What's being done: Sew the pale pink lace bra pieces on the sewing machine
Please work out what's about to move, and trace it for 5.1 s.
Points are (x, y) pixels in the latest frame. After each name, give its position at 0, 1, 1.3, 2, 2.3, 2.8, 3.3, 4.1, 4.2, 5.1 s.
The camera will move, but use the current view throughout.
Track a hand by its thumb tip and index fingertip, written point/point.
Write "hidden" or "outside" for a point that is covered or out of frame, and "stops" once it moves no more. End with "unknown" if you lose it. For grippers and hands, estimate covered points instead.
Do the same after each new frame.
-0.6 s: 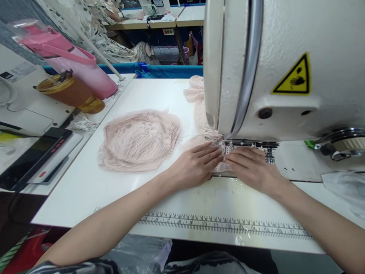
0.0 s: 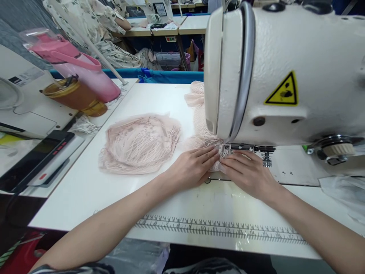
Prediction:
pale pink lace bra piece: (210, 146) (209, 147) (209, 148) (209, 147) (207, 144) (212, 153) stops
left hand: (212, 167)/(220, 157) (219, 170)/(224, 157) (220, 168)/(224, 155) (220, 167)/(221, 164) (217, 165)/(218, 162) (214, 168)/(210, 171) (219, 178)/(213, 179) (219, 185)/(225, 156) (217, 185)/(226, 158) (216, 177)/(227, 158)
right hand: (231, 166)/(222, 169) (236, 160)/(232, 159) (237, 161)/(230, 160) (235, 161)/(229, 159) (233, 162)/(225, 163) (228, 173)/(225, 171) (226, 185)/(226, 183) (229, 179)/(224, 182) (227, 180)/(222, 183) (223, 183)/(221, 185)

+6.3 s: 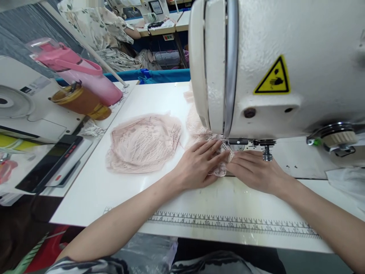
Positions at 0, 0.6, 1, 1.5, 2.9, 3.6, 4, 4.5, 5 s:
pale pink lace bra piece: (210, 150) (209, 147) (207, 145) (206, 142) (205, 141) stops
left hand: (220, 171)/(228, 152) (223, 171)/(228, 163) (217, 164)/(219, 161) (216, 160)/(219, 156) (220, 161)/(227, 150) stops

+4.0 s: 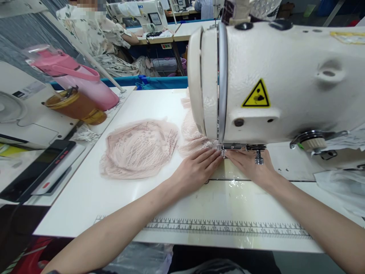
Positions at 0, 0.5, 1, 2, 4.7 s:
left hand: (213, 167)/(224, 157) (215, 167)/(222, 155) (215, 165)/(223, 155) (216, 166)/(221, 154) (123, 135)/(123, 137)
right hand: (231, 153)/(228, 151) (230, 160)/(227, 157) (228, 164)/(224, 158) (228, 164)/(223, 157) (234, 154)/(235, 155)

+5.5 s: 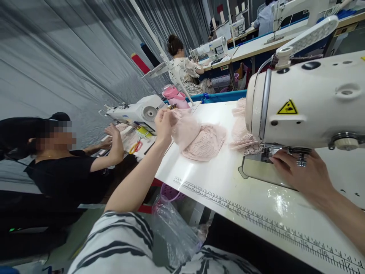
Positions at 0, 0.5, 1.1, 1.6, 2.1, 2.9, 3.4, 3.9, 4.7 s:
pale pink lace bra piece: (185, 128) (187, 131) (219, 164) (245, 190) (247, 176) (243, 171) (243, 170) (243, 170) (243, 164)
left hand: (170, 108)/(168, 115) (174, 98)/(170, 104) (215, 123)/(215, 123) (262, 178)/(267, 171) (266, 171)/(271, 160) (262, 169)/(268, 157) (262, 169)/(267, 157) (262, 167)/(267, 157) (234, 186)/(236, 181)

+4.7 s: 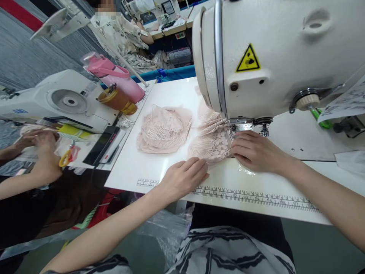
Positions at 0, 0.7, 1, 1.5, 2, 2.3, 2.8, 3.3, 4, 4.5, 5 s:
pale pink lace bra piece: (212, 148) (219, 151) (222, 145) (220, 144) (220, 143) (220, 144) (218, 143) (219, 143) (219, 139) (218, 136) (216, 134)
left hand: (206, 172)/(207, 167) (213, 164)/(220, 160) (226, 153)/(223, 157) (224, 151)/(215, 160) (223, 151)/(216, 159) (226, 156)/(232, 139) (225, 157)/(230, 137) (226, 156)/(231, 135) (231, 155)/(235, 136) (221, 149)/(231, 143) (216, 145)/(226, 135)
right hand: (237, 153)/(234, 155) (246, 153)/(242, 154) (243, 156)/(236, 152) (238, 155)/(232, 158) (236, 157)/(230, 156) (236, 153)/(230, 153) (236, 153)/(229, 157) (237, 150)/(232, 153) (240, 142)/(241, 146) (238, 148)/(233, 150) (235, 150)/(228, 152)

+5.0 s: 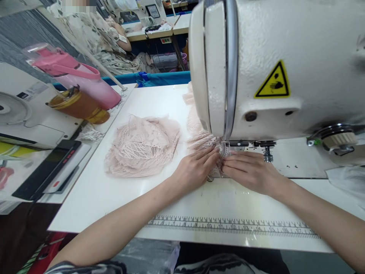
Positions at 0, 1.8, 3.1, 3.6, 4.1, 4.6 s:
pale pink lace bra piece: (210, 151) (209, 145) (208, 147) (209, 145) (209, 144) (209, 142)
left hand: (211, 165)/(222, 154) (218, 166)/(229, 156) (219, 167)/(225, 160) (206, 155)/(213, 164) (217, 159)/(220, 159) (219, 161)/(221, 159)

